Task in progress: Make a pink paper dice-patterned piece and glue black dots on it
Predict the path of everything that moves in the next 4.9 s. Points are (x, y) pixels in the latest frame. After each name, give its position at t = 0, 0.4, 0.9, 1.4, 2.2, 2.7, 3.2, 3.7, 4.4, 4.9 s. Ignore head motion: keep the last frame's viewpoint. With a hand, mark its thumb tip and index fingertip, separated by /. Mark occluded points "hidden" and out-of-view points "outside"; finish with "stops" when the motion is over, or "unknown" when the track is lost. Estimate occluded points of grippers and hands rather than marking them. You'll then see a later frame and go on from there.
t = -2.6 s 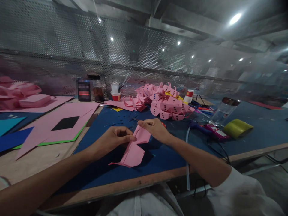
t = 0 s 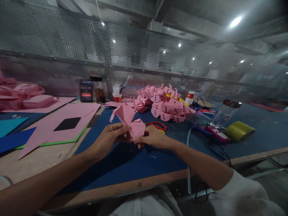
folded pink paper cutout: (130, 122) (131, 122) (129, 121) (131, 125) (131, 127) (133, 134) (134, 144) (131, 126) (127, 133) (132, 143)
left hand: (131, 127)/(131, 133) (133, 129)/(134, 131) (131, 129)/(134, 132) (128, 130)/(127, 134) (125, 132)/(126, 132) (128, 125)/(131, 125) (133, 134)/(135, 126) (127, 125)/(126, 124) (124, 118)/(128, 116) (126, 122)/(127, 124)
right hand: (133, 141)/(136, 144) (133, 139)/(135, 143) (133, 141)/(133, 144) (146, 118)/(142, 116) (144, 123)/(139, 116) (148, 123)/(143, 123) (144, 126)/(139, 123) (139, 129)/(140, 129) (140, 135)/(139, 136) (137, 132)/(137, 133)

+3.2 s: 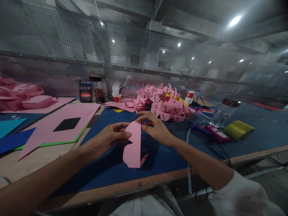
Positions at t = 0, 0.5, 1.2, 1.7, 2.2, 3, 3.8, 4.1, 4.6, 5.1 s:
folded pink paper cutout: (133, 144) (131, 126) (127, 133) (131, 142) (128, 164) (127, 168) (129, 168) (127, 169) stops
left hand: (132, 134)/(134, 126) (127, 125)/(126, 123) (124, 118)/(127, 116) (125, 122)/(126, 123) (133, 131)/(133, 131) (137, 130)/(134, 132) stops
right hand: (144, 125)/(138, 122) (139, 129)/(139, 128) (139, 135)/(139, 135) (137, 132)/(137, 132) (135, 131)/(137, 131) (140, 123)/(137, 127) (137, 130)/(138, 131) (138, 131)/(137, 132) (139, 133)/(136, 132) (139, 126)/(138, 130)

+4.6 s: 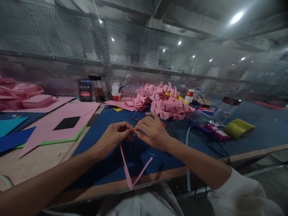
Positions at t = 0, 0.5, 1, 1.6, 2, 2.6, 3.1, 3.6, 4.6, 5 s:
right hand: (138, 131)/(135, 131) (138, 125)/(137, 129) (135, 131)/(135, 129) (135, 132)/(135, 130) (134, 132)/(136, 131) (136, 129)/(137, 131) (136, 131)/(136, 131) (135, 129)/(137, 130) stops

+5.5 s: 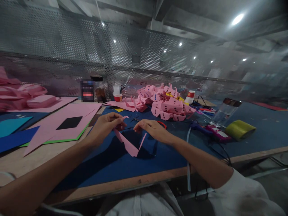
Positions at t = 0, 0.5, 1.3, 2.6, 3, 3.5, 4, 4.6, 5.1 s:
folded pink paper cutout: (128, 145) (122, 139) (127, 135) (123, 129) stops
left hand: (126, 118)/(124, 120) (121, 114)/(118, 116) (137, 136)/(135, 130) (135, 130)/(134, 131) stops
right hand: (140, 122)/(135, 131) (137, 135)/(135, 134) (137, 130)/(137, 130) stops

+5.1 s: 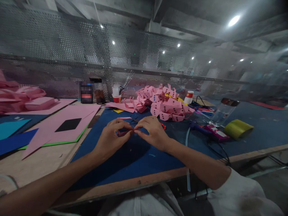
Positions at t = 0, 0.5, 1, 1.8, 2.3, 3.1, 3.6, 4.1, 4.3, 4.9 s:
folded pink paper cutout: (121, 131) (122, 132) (122, 133) (122, 131) (121, 132) (123, 131) (123, 130) (123, 130) (124, 130) (127, 130)
left hand: (132, 131)/(133, 130) (132, 132)/(133, 131) (131, 132)/(133, 131) (131, 130)/(131, 131) (133, 131)/(133, 131) (132, 131)/(133, 131) (131, 129)/(131, 131) (132, 129)/(132, 130) (130, 128)/(131, 130) (122, 125)/(129, 124)
right hand: (136, 131)/(136, 130) (138, 131)/(136, 131) (136, 131)/(137, 131) (136, 130)/(138, 131) (136, 131)/(136, 131) (138, 127)/(139, 129) stops

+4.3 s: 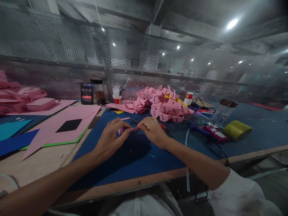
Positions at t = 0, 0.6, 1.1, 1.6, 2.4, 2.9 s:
folded pink paper cutout: (124, 130) (127, 130) (130, 131) (129, 122) (131, 121) (132, 123)
left hand: (131, 129)/(131, 130) (122, 126)/(129, 125) (126, 125)/(129, 125) unknown
right hand: (138, 126)/(137, 128) (139, 126)/(137, 127) (136, 129)/(135, 125) (144, 121)/(143, 120) (148, 117)/(147, 117) (148, 117)/(147, 117)

